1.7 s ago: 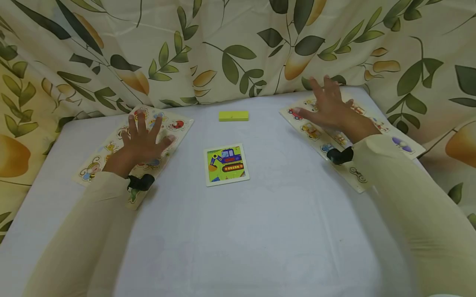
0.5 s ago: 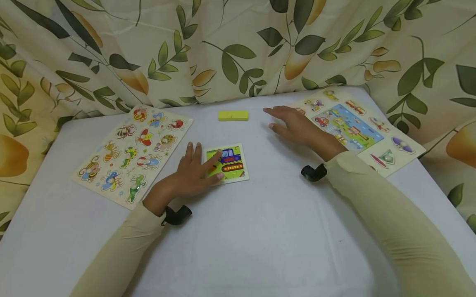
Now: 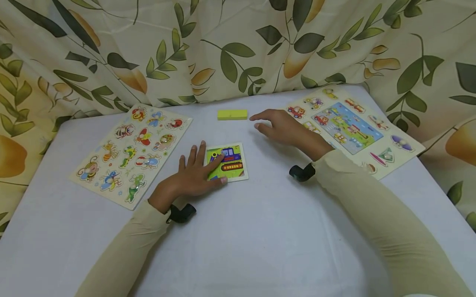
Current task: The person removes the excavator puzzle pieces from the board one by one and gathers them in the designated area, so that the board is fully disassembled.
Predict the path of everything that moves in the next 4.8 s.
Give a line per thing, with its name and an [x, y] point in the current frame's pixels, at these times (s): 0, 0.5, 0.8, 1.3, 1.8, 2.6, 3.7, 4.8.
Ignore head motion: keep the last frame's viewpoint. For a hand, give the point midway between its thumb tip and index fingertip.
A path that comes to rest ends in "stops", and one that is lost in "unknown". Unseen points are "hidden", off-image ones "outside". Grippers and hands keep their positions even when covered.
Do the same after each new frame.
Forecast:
right hand: [261, 122] [246, 132] [235, 137] [223, 143] [220, 149] stops

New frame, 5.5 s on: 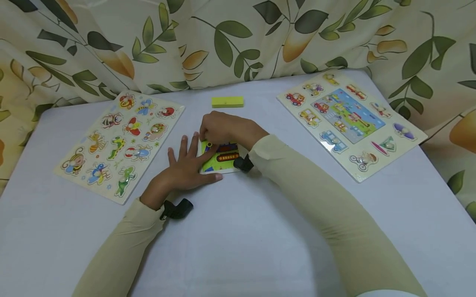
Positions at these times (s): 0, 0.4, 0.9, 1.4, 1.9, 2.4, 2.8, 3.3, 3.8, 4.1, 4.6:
green puzzle piece with excavator arm: [207, 145] [207, 145] [207, 145] [207, 145] [207, 145] [207, 145] [207, 145] [207, 143] [206, 142] [206, 140] [216, 134]
right hand: [211, 138] [212, 138] [214, 140] [215, 143] [215, 143] [214, 147] [214, 143] [211, 136] [210, 140] [212, 135] [221, 130]

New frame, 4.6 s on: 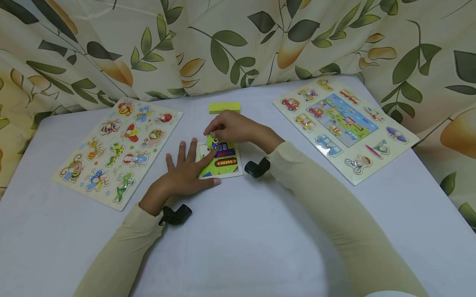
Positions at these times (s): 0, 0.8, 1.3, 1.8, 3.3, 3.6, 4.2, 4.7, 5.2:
green puzzle piece with excavator arm: [213, 139] [236, 136] [246, 140] [248, 141] stops
right hand: [218, 135] [243, 132] [252, 135] [253, 136] [255, 136] [252, 135] [245, 126] [232, 134] [222, 142]

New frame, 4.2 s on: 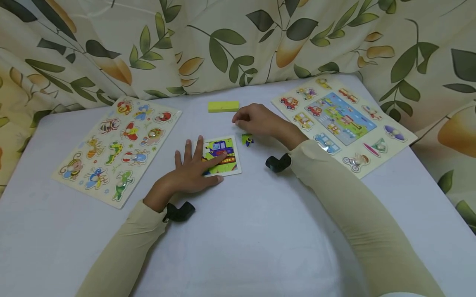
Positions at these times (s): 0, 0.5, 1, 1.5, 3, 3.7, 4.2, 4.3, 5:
right hand: [243, 124] [231, 132] [221, 140] [219, 145] [219, 141] [220, 142] [221, 141] [221, 141] [231, 137]

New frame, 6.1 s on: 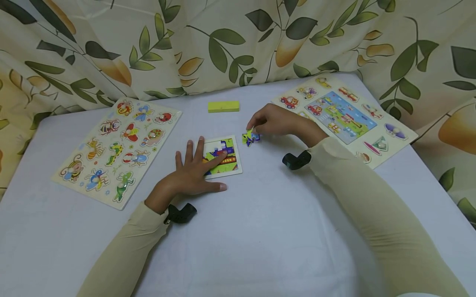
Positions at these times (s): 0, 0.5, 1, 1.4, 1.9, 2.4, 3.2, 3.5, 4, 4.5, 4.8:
green puzzle piece with cab front window: [253, 135] [263, 135] stops
right hand: [259, 131] [270, 130] [271, 132] [270, 132] [270, 133] [271, 132] [259, 120] [247, 123] [235, 131] [232, 139] [233, 141]

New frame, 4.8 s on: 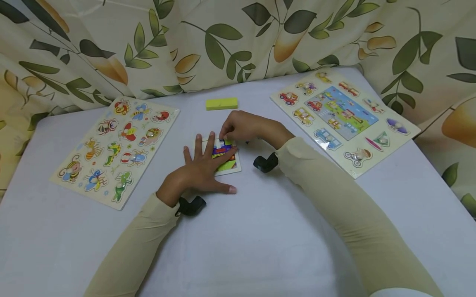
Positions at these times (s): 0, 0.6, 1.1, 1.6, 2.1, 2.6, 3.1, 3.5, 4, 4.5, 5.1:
green puzzle piece with cab rear: [228, 142] [227, 143] [227, 142] [227, 141] [226, 140] [225, 140] [229, 136] [238, 134] [253, 132] [266, 134] [276, 131]
right hand: [232, 139] [232, 141] [232, 139] [231, 137] [232, 136] [232, 135] [236, 130] [244, 128] [260, 126] [272, 128] [283, 125]

